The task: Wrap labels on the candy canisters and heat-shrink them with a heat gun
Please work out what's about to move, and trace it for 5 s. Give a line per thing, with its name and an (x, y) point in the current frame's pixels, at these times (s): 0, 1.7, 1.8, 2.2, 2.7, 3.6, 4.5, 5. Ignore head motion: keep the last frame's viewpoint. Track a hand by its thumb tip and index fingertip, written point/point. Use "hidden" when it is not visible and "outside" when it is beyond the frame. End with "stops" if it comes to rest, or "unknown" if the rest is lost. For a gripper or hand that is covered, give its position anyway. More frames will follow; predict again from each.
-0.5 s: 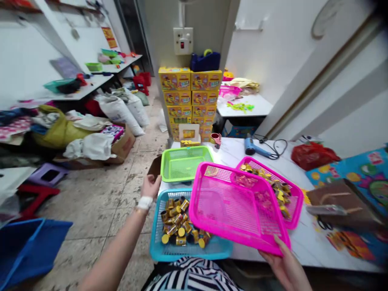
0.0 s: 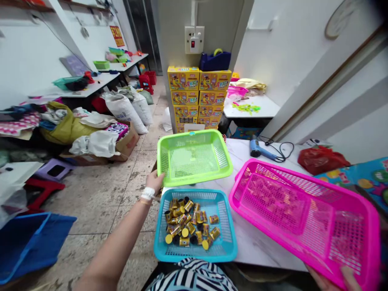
empty pink plastic basket: (301, 221) hidden outside hidden hidden hidden outside outside
green plastic basket: (194, 157) hidden outside outside outside outside outside outside
left hand: (166, 172)/(165, 173) (227, 229)/(224, 219) (217, 231)/(215, 225) (214, 243)/(214, 236) (197, 244)/(198, 239) (191, 225)/(192, 222) (193, 228)/(194, 225) (192, 228)/(192, 224)

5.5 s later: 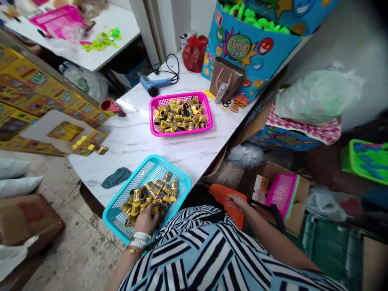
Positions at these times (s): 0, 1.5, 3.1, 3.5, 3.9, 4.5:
turquoise plastic basket: (149, 200) (143, 209) (137, 193) (141, 183) stops
bunch of yellow candy canisters: (152, 199) (152, 199) (152, 199) (152, 199) (151, 179) (151, 180)
left hand: (155, 212)/(154, 206) (117, 240)/(114, 235) (106, 205)/(97, 201) (121, 184)/(117, 177) (144, 185)/(143, 185) (150, 180)/(147, 179)

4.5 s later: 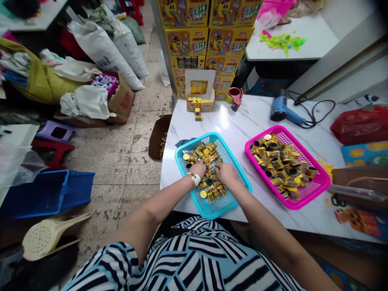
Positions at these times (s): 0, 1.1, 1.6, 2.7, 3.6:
bunch of yellow candy canisters: (207, 171) (207, 176) (207, 177) (201, 182) (201, 179)
left hand: (207, 171)/(205, 166) (223, 158)/(219, 153) (214, 165)/(217, 161) (197, 181)/(194, 182) (195, 186)/(197, 185)
right hand: (215, 167)/(217, 167) (214, 167)/(221, 162) (210, 170)/(214, 165) (210, 170)/(210, 170) (204, 167)/(206, 165)

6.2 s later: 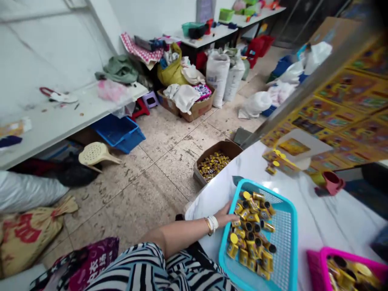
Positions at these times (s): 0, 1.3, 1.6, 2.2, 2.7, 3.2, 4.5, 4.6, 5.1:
turquoise plastic basket: hidden (261, 218) (266, 232) (282, 263) (269, 253) stops
bunch of yellow candy canisters: (253, 232) (253, 232) (253, 232) (253, 232) (253, 232) (254, 239) (251, 246) stops

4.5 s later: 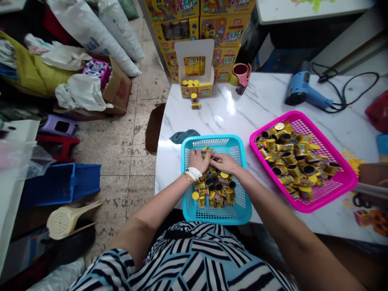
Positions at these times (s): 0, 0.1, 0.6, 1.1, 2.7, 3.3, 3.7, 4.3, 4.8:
turquoise plastic basket: (215, 179) (215, 179) (215, 179) (215, 179) (215, 178) (215, 188) (215, 190) (214, 188) (210, 179)
bunch of yellow candy canisters: (214, 179) (214, 179) (213, 180) (211, 182) (211, 189) (209, 195) (209, 195) (208, 181) (204, 172)
left hand: (210, 151)/(205, 151) (212, 149)/(206, 147) (218, 150)/(216, 150) (221, 153)/(216, 162) (224, 177)/(228, 170) (222, 182)/(226, 179) (218, 184)/(222, 182) (212, 185)/(216, 181) (212, 168)/(212, 154)
right hand: (209, 160)/(207, 157) (210, 159)/(209, 156) (213, 155)/(217, 150) (213, 167)/(216, 166) (221, 220)/(216, 213) (224, 232)/(218, 230) (224, 232)/(218, 231) (222, 228)/(216, 224) (211, 204)/(211, 189)

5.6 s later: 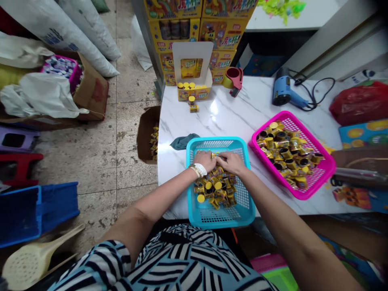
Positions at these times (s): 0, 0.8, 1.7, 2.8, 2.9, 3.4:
bunch of yellow candy canisters: (215, 183) (222, 189) (221, 191) (216, 190) (217, 192) (218, 187)
left hand: (214, 157)/(211, 155) (221, 172)/(218, 169) (217, 189)/(218, 181) (215, 159)/(210, 157) (211, 157)/(208, 157) (209, 155)/(206, 152)
right hand: (216, 157)/(217, 158) (223, 163)/(222, 167) (213, 168)/(208, 171) (226, 157)/(224, 155) (225, 154)/(222, 153) (217, 153)/(214, 152)

